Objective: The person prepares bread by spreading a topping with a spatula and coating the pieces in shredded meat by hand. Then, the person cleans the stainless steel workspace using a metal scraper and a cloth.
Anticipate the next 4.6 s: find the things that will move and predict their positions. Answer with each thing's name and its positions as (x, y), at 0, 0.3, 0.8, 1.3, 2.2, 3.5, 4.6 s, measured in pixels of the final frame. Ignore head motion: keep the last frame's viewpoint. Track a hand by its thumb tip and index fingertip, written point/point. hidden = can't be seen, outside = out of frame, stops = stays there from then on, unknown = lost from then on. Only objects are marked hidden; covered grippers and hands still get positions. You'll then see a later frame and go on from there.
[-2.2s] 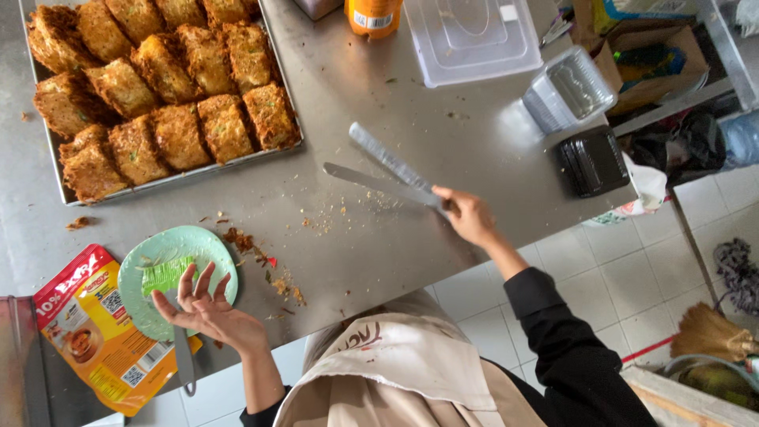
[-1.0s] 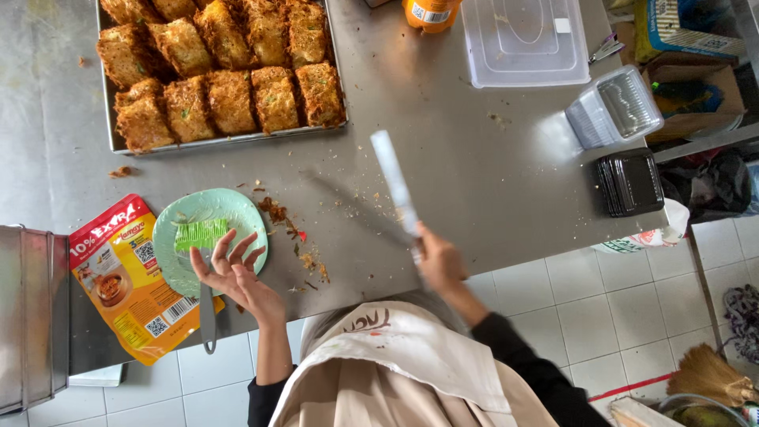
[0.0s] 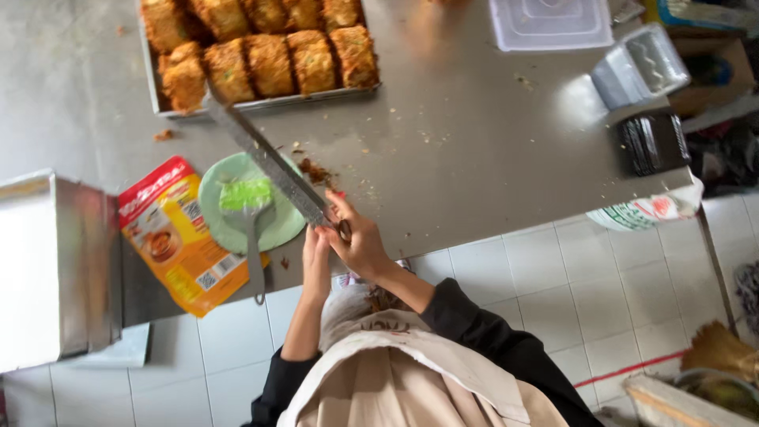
pair of long steel knives: (275, 164) (279, 142) (141, 187) hidden hidden hidden hidden
grey cloth: outside outside outside outside outside outside (750, 157)
left hand: (321, 235)/(320, 211) (317, 204)/(306, 182) (179, 262)/(147, 249) (400, 161)/(385, 145) (719, 200)/(704, 186) outside (738, 151)/(734, 157)
right hand: (329, 223)/(334, 191) (332, 220)/(331, 176) (478, 234)/(493, 203) (595, 265)/(617, 257) (751, 237)/(728, 229) outside outside/(734, 165)

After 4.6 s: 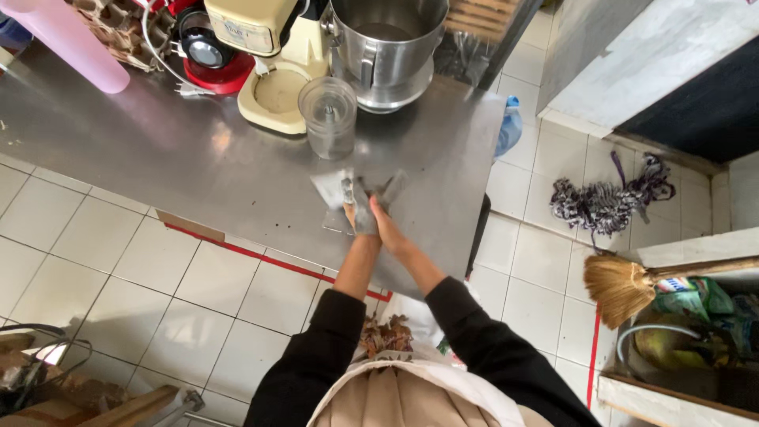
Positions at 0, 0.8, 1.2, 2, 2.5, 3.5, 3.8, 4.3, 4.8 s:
grey cloth: (359, 195) (305, 168) (81, 20) stops
rectangular metal scraper: (338, 221) (338, 221) (391, 227) outside outside outside outside outside outside
left hand: (353, 185)/(364, 179) (330, 171)/(312, 160) (323, 228)/(306, 218) outside outside outside outside outside outside
right hand: (372, 198)/(367, 193) (364, 234)/(375, 185) (404, 227)/(425, 197) (248, 340)/(244, 342) outside outside outside outside outside

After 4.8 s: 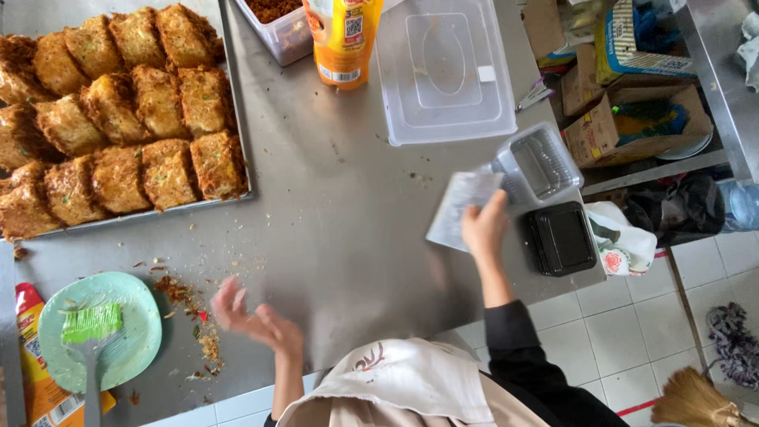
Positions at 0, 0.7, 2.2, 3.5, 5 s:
rectangular metal scraper: (464, 210) (455, 200) (429, 236) (431, 238) (423, 239)
translucent plastic lid: (445, 68) (440, 23) (446, 15) (476, 19) outside
left hand: (278, 298)/(238, 287) (426, 123)/(443, 85) (380, 104)/(386, 89) (388, 64)/(391, 53) outside
right hand: (466, 205)/(487, 191) (463, 197)/(481, 181) (440, 232)/(447, 219) (440, 233)/(449, 220) (433, 232)/(439, 224)

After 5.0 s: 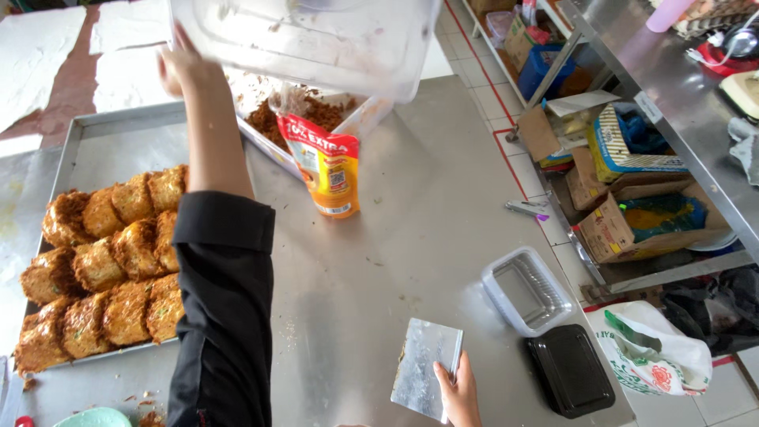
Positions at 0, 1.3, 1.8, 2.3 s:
rectangular metal scraper: (427, 369) (285, 160) (307, 287) (422, 328)
translucent plastic lid: (306, 33) (325, 103) hidden hidden
left hand: (238, 110)/(243, 117) outside outside outside
right hand: (436, 361)/(444, 350) (292, 173)/(283, 164) (308, 300)/(292, 293) (414, 322)/(417, 304)

